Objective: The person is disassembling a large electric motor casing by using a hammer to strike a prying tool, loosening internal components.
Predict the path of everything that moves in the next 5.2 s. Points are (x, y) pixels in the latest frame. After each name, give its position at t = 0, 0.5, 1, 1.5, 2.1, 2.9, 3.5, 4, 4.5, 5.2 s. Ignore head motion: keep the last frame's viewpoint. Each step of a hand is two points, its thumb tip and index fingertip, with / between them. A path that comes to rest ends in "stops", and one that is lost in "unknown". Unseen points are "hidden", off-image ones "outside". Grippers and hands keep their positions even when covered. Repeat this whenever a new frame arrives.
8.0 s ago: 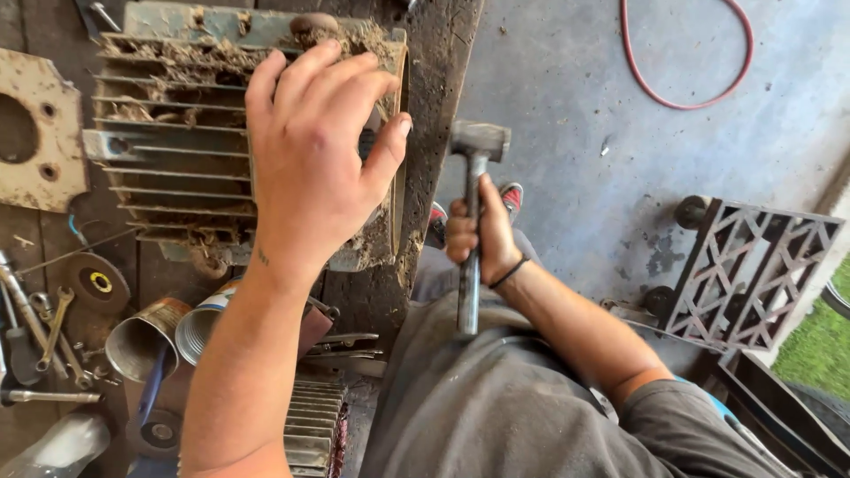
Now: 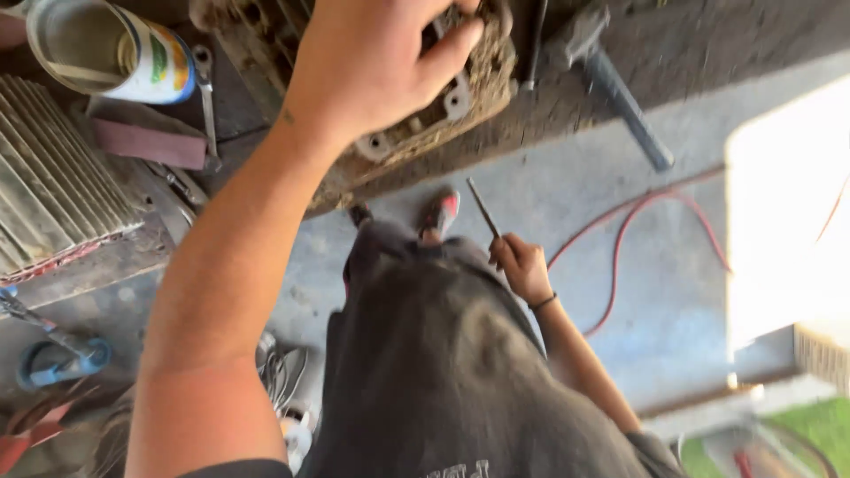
small steel sledge hammer: (600, 66) (600, 66) (600, 66) (595, 61) (514, 173) (435, 300) (436, 286) (433, 296) (441, 299) (469, 299)
thin steel punch rod: (489, 220) (464, 213) (426, 221) (463, 241) (391, 179) (389, 182) (386, 184) (379, 192) stops
left hand: (476, 23)/(458, 18) (445, 260)/(457, 232) (440, 231)/(448, 228) (454, 229)/(465, 229) (408, 216)/(398, 220) (433, 190)/(439, 189) (406, 209)/(409, 211) (396, 219)/(404, 219) (395, 216)/(409, 213) (401, 207)/(414, 207)
right hand: (498, 241)/(494, 257) (471, 231)/(474, 236) (565, 143)/(566, 128) (591, 103)/(623, 90) (497, 204)/(504, 208) (418, 322)/(423, 334) (420, 315)/(431, 322) (430, 305)/(431, 304) (424, 293)/(430, 294) (430, 275)/(435, 280)

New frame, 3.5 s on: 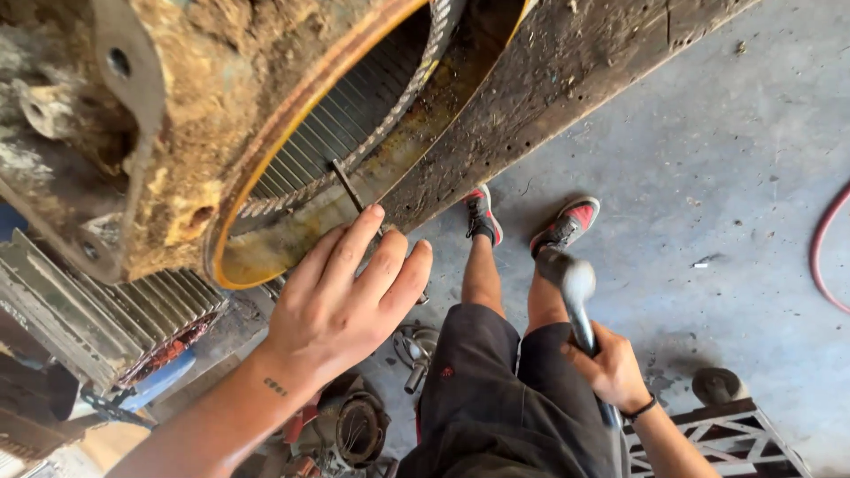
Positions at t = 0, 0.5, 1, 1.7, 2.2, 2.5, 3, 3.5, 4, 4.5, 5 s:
small steel sledge hammer: (578, 308) (568, 330) (560, 359) (579, 400) (546, 386) (544, 379) (458, 341) (461, 324) (544, 327) (506, 320) (531, 318)
thin steel punch rod: (369, 220) (366, 235) (369, 239) (369, 230) (368, 235) (366, 235) (354, 228) (355, 224) (350, 234) (346, 239) (349, 232)
left hand: (418, 251)/(424, 252) (406, 271)/(424, 265) (405, 267)/(433, 252) (412, 248)/(436, 241) (406, 256)/(435, 246) (403, 257)/(430, 247) (408, 257)/(421, 250) (390, 245)/(389, 249) (377, 262)/(384, 258) (362, 259)/(356, 282) (364, 254)/(361, 277)
right hand: (565, 346)/(586, 354) (575, 335)/(576, 332) (541, 337)/(556, 334) (517, 333)/(535, 333) (500, 326)/(524, 332) (501, 324)/(523, 329) (445, 301)/(454, 305) (441, 281)/(454, 300) (493, 302)/(499, 319) (467, 303)/(481, 320) (489, 301)/(492, 321)

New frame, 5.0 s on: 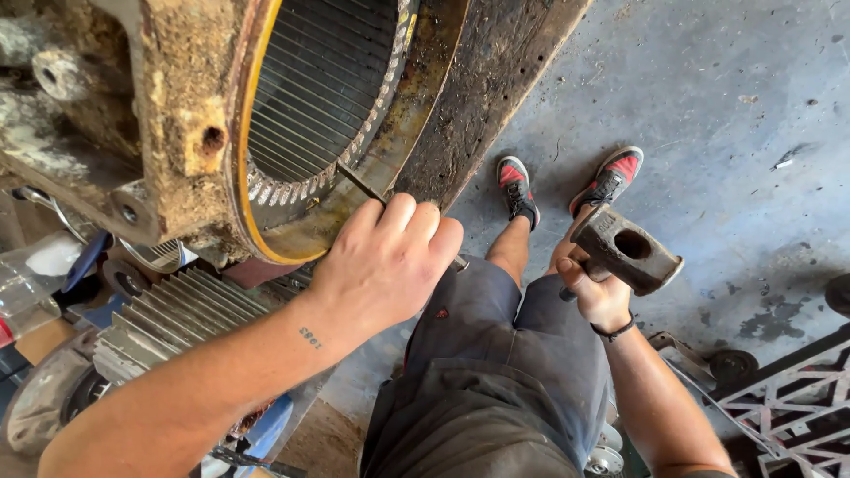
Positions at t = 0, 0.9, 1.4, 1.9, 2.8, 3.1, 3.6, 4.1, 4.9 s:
small steel sledge hammer: (616, 255) (613, 256) (619, 255) (483, 303) (580, 309) (606, 329) (582, 325) (508, 269) (561, 282)
left hand: (420, 229)/(424, 254) (423, 220)/(425, 246) (423, 218)/(429, 242) (425, 221)/(425, 238) (446, 222)/(424, 237) (448, 219)/(427, 238) (437, 215)/(421, 230) (416, 212)/(417, 230) (407, 218)/(408, 237)
right hand: (563, 257)/(574, 277) (561, 260)/(581, 279) (565, 260)/(583, 279) (517, 290)/(512, 290) (519, 298)/(530, 312) (509, 302)/(525, 313) (486, 297)/(491, 306) (459, 288)/(467, 298) (497, 300)/(507, 318)

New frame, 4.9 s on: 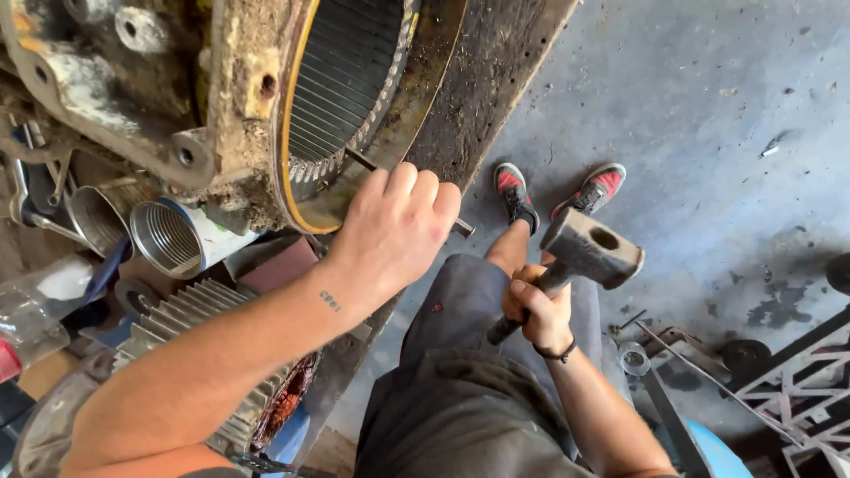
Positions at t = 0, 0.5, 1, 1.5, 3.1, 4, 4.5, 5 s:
small steel sledge hammer: (574, 260) (568, 251) (577, 245) (627, 295) (466, 258) (614, 92) outside outside
dirty finned electric motor casing: (232, 80) (232, 80) (232, 80) (232, 80) (232, 80) (232, 80) (298, 140) (320, 161)
thin steel punch rod: (408, 191) (408, 196) (407, 190) (411, 190) (372, 183) hidden hidden hidden
left hand: (426, 193)/(427, 213) (429, 202)/(429, 217) (425, 197)/(426, 214) (423, 189)/(427, 210) (397, 194)/(395, 209) unknown
right hand: (512, 284)/(523, 301) (515, 276)/(526, 295) (523, 273)/(535, 292) (535, 296)/(546, 313) (426, 297)/(439, 317) (609, 156)/(639, 159) unknown

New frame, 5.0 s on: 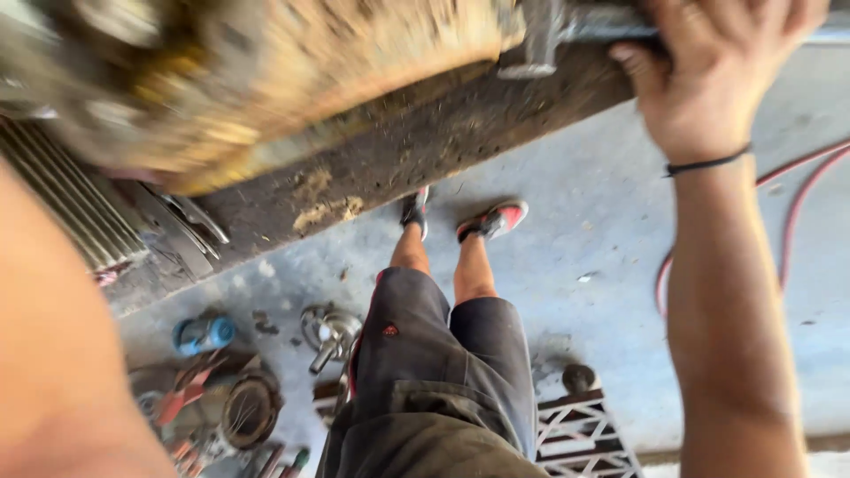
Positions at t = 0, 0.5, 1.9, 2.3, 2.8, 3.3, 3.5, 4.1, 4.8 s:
small steel sledge hammer: (584, 24) (844, 47) stops
dirty finned electric motor casing: (252, 66) outside (393, 17) (416, 38) (424, 166) stops
thin steel punch rod: hidden outside (379, 274) (276, 312) (375, 264) (401, 239) (398, 218) hidden hidden
left hand: outside/(54, 3) outside (382, 249)/(391, 232) (280, 302)/(328, 290) (390, 285)/(376, 239) (413, 253)/(406, 188) (422, 243)/(434, 185) (399, 216)/(402, 214) (430, 188)/(414, 165)
right hand: (613, 41)/(649, 1) (639, 45)/outside outside outside (549, 312)/(547, 297) (519, 360)/(525, 344) (533, 338)/(538, 320) (647, 207)/(644, 186) (638, 223)/(632, 203)

